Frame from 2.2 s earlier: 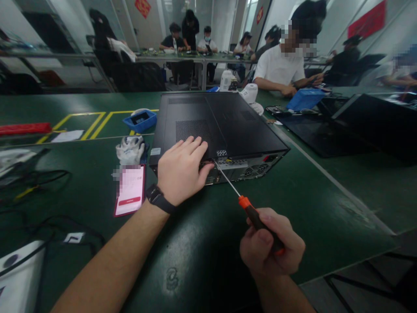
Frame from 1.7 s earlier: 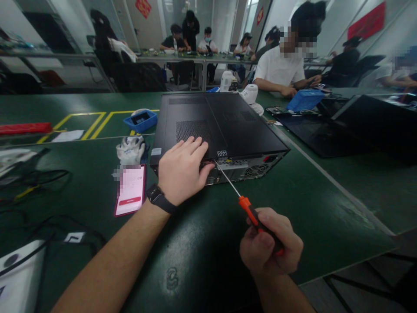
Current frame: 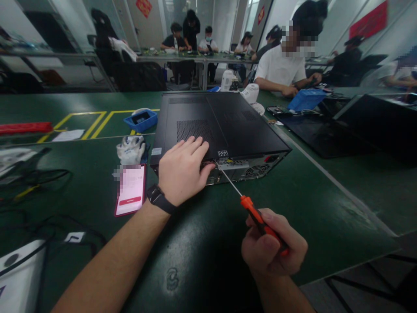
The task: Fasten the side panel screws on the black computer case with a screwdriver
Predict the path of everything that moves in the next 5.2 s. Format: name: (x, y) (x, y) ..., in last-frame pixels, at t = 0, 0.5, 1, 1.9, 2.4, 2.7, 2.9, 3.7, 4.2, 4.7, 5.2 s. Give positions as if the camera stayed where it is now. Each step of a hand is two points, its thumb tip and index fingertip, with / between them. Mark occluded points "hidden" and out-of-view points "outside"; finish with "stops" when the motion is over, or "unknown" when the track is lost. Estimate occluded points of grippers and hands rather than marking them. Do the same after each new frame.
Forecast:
right hand: (261, 236)/(272, 221) (259, 232)/(272, 219) (258, 233)/(270, 217) (255, 231)/(269, 221) (255, 229)/(273, 219) (257, 234)/(271, 218) (255, 229)/(271, 218) (254, 226)/(274, 219) (256, 230)/(271, 219) stops

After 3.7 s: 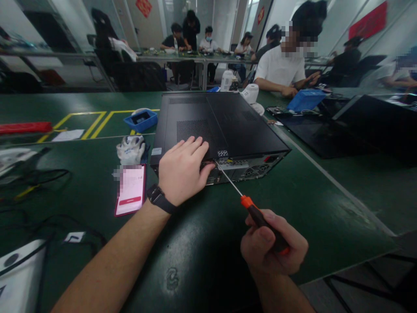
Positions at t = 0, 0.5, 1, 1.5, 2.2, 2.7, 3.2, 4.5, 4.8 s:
right hand: (254, 226)/(274, 219) (256, 230)/(270, 219) (259, 231)/(270, 218) (256, 230)/(270, 217) (257, 234)/(268, 219) (256, 231)/(272, 220) (256, 231)/(270, 220) (251, 227)/(274, 217) (254, 228)/(270, 216)

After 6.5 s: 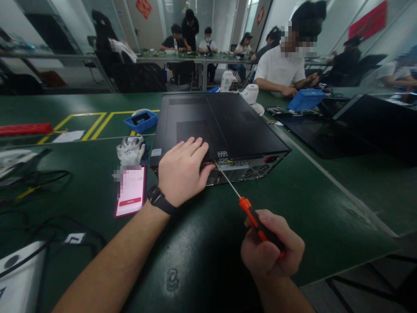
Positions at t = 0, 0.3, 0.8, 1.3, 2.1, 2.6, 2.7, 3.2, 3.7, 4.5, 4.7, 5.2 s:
right hand: (260, 240)/(267, 221) (256, 234)/(267, 219) (257, 230)/(272, 216) (258, 235)/(271, 218) (261, 234)/(274, 218) (257, 231)/(270, 216) (257, 234)/(271, 218) (255, 234)/(270, 221) (254, 227)/(271, 219) (256, 230)/(272, 218) (260, 231)/(273, 219) (259, 232)/(269, 219)

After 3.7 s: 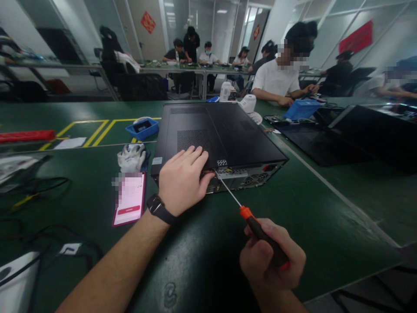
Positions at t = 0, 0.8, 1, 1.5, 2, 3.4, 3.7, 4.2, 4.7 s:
right hand: (254, 238)/(270, 229) (255, 240)/(271, 228) (259, 242)/(272, 230) (258, 243)/(268, 230) (254, 243)/(269, 232) (260, 248)/(269, 231) (256, 241)/(267, 230) (259, 243)/(269, 230) (256, 241)/(269, 228)

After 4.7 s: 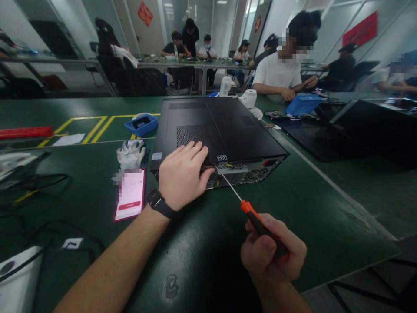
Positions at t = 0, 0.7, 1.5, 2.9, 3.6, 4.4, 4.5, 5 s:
left hand: (210, 167)/(209, 149) (211, 166)/(209, 149) (210, 167)/(209, 149) (213, 166)/(215, 156) (213, 166)/(219, 166) stops
right hand: (256, 234)/(269, 222) (253, 236)/(269, 223) (258, 237)/(266, 224) (256, 237)/(266, 225) (258, 238)/(264, 224) (252, 241)/(262, 225) stops

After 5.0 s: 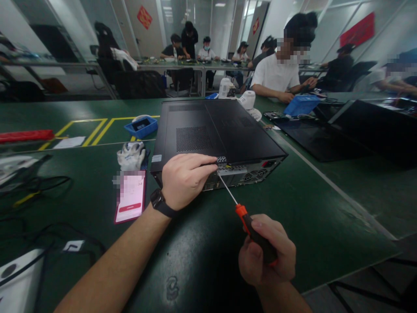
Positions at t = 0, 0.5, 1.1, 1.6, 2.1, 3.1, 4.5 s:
left hand: (213, 167)/(218, 169) (213, 167)/(217, 168) (213, 169)/(215, 155) (213, 170)/(213, 153) (213, 169)/(213, 153) (213, 169)/(214, 154) (222, 173)/(215, 153)

